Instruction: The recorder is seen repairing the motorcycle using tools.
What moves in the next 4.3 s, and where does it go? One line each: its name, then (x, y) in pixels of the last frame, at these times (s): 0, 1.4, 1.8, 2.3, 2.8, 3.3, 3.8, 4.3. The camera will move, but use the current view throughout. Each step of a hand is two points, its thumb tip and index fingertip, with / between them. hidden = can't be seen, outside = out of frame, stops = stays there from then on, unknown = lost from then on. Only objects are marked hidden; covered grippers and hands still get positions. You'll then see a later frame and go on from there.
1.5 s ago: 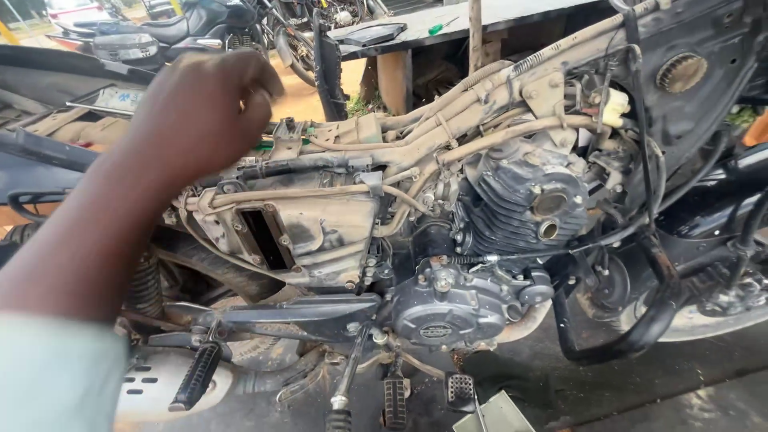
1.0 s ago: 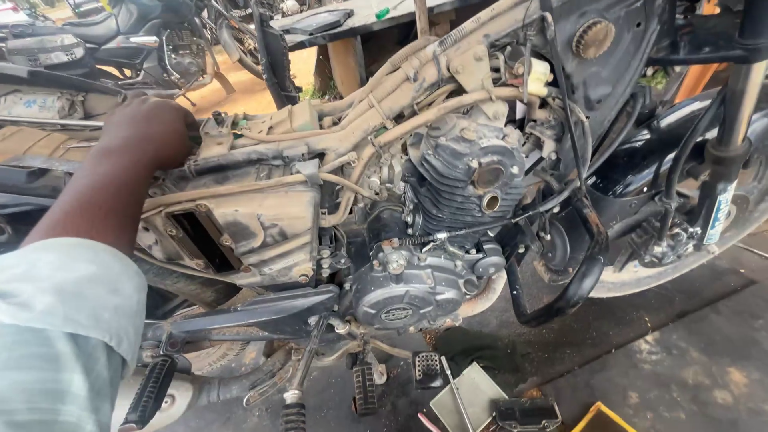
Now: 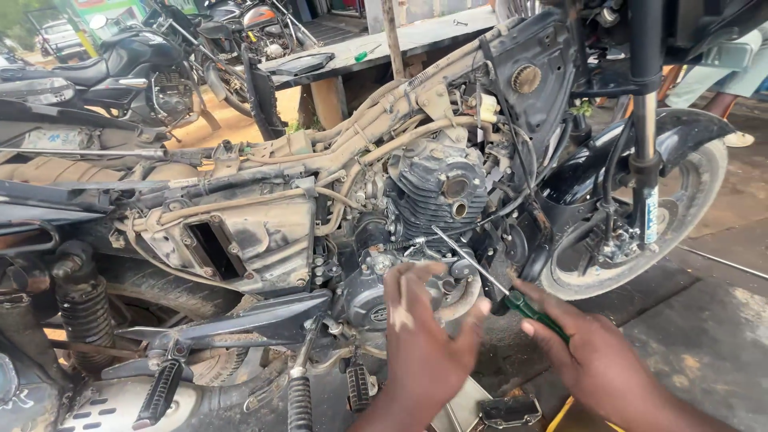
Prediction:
green-handled screwdriver: (504, 292) (380, 249) (380, 251) (380, 249) (380, 246) (380, 244) (384, 245) (386, 247)
left hand: (475, 302)/(451, 266) (379, 233)/(377, 230) (374, 232)/(374, 229) (357, 240)/(362, 243) (350, 241)/(352, 234) (377, 230)/(376, 227) (379, 231)/(380, 230) (379, 231)/(381, 231)
right hand: (520, 333)/(516, 293) (379, 263)/(388, 241) (377, 264)/(386, 245) (380, 279)/(393, 262) (397, 279)/(409, 263) (379, 259)/(388, 237) stops

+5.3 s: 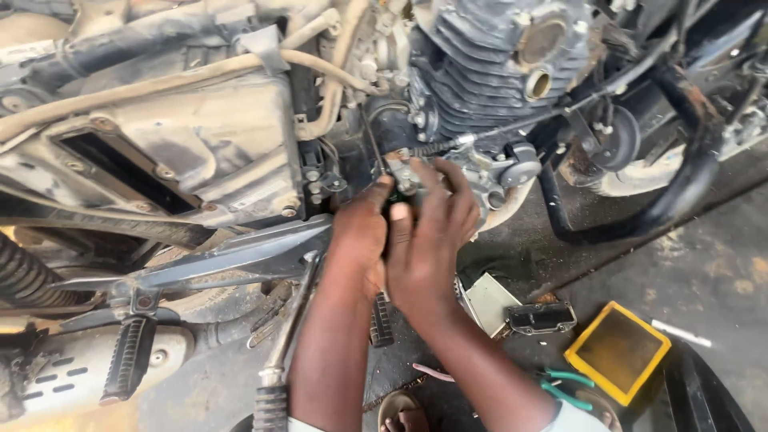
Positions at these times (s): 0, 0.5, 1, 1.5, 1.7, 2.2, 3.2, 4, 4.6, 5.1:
green-handled screwdriver: (388, 182) (370, 172) (362, 184) (353, 158) (356, 160) (363, 171) (353, 145) (356, 220) (509, 346) hidden
left hand: (376, 173)/(394, 182) (382, 180)/(392, 189) (370, 168)/(383, 172) (373, 173)/(392, 181) (374, 172)/(386, 183) (377, 172)/(393, 185) (375, 172)/(393, 180) (367, 230)/(391, 237) (506, 349)/(524, 353) (502, 398)/(494, 402)
right hand: (397, 206)/(415, 161) (411, 182)/(392, 167) (379, 187)/(367, 177) (359, 186)/(356, 180) (359, 190)/(356, 177) (388, 197)/(374, 174) (344, 212)/(349, 192) (372, 240)/(383, 238) (637, 346)/(627, 338) (703, 339)/(692, 329)

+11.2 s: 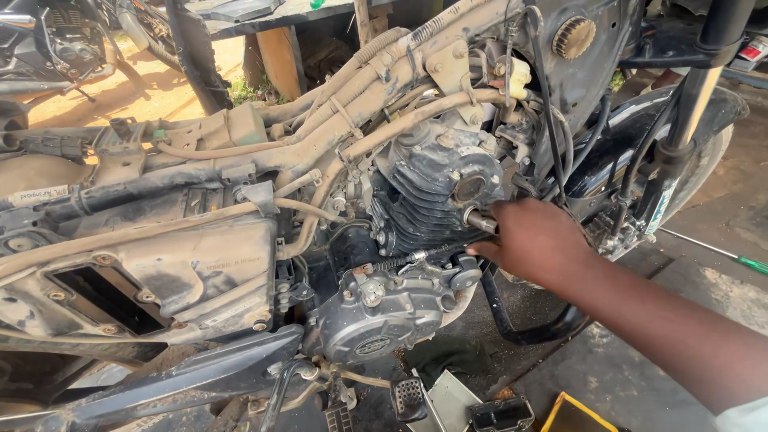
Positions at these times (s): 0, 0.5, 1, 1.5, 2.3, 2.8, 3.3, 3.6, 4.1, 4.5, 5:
tubular metal spark plug socket: (484, 222) (477, 219) (489, 229) (486, 232) (476, 230) (475, 222) (480, 223) (487, 221) (497, 278) (466, 369) (472, 369)
right hand: (483, 235)/(499, 228) (471, 228)/(485, 232) (492, 233)/(499, 215) (490, 242)/(492, 235) (484, 238)/(486, 227) (496, 250)/(492, 227) (492, 236)/(498, 206) (484, 230)/(497, 215) (508, 290)/(517, 278) (478, 226)/(479, 214) (482, 223)/(485, 220)

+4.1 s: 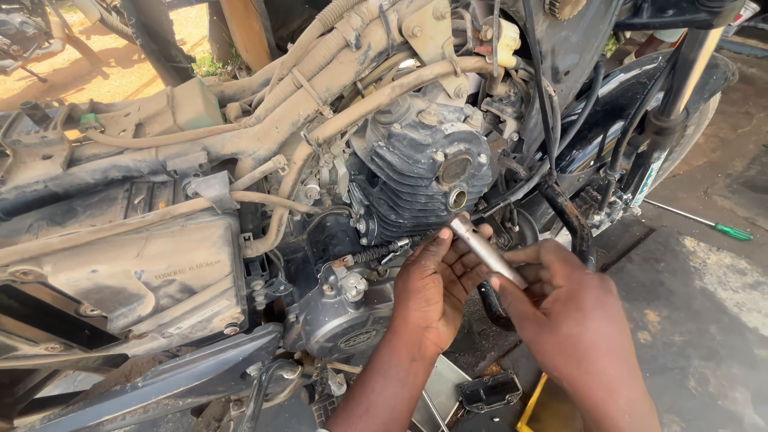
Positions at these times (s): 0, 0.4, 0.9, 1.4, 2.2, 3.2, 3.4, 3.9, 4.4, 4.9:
tubular metal spark plug socket: (488, 253) (457, 347) (463, 346) (380, 326) (393, 337) (391, 336) (390, 333) (406, 413) hidden hidden
spark plug: hidden (460, 191) (455, 186) (439, 283) (442, 296) (442, 297) (443, 296) (411, 277) (393, 269) (400, 274)
left hand: (443, 231)/(464, 225) (436, 297)/(465, 300) (451, 298)/(474, 302) (427, 305)/(423, 279) (438, 314)/(440, 290) (430, 312)/(441, 282) (427, 309)/(441, 282) (404, 338)/(410, 333) (465, 364)/(466, 366) (463, 361)/(466, 357)
right hand: (501, 268)/(510, 254) (467, 199)/(468, 185) (471, 195)/(475, 191) (470, 285)/(457, 285) (457, 304)/(443, 298) (466, 303)/(459, 285) (466, 305)/(462, 286) (412, 285)/(409, 270) (383, 277)/(385, 266) (405, 274)/(393, 262)

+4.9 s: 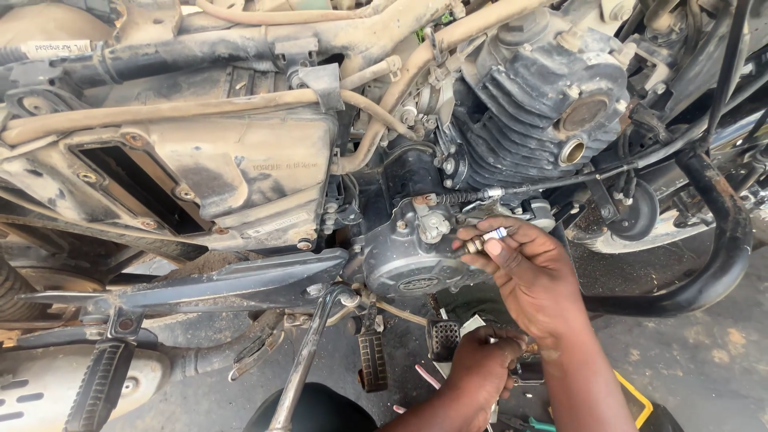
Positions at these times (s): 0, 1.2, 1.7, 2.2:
spark plug: (485, 240) (545, 309) (659, 310) outside
right hand: (491, 241)/(480, 225) (567, 320)/(545, 303) unknown

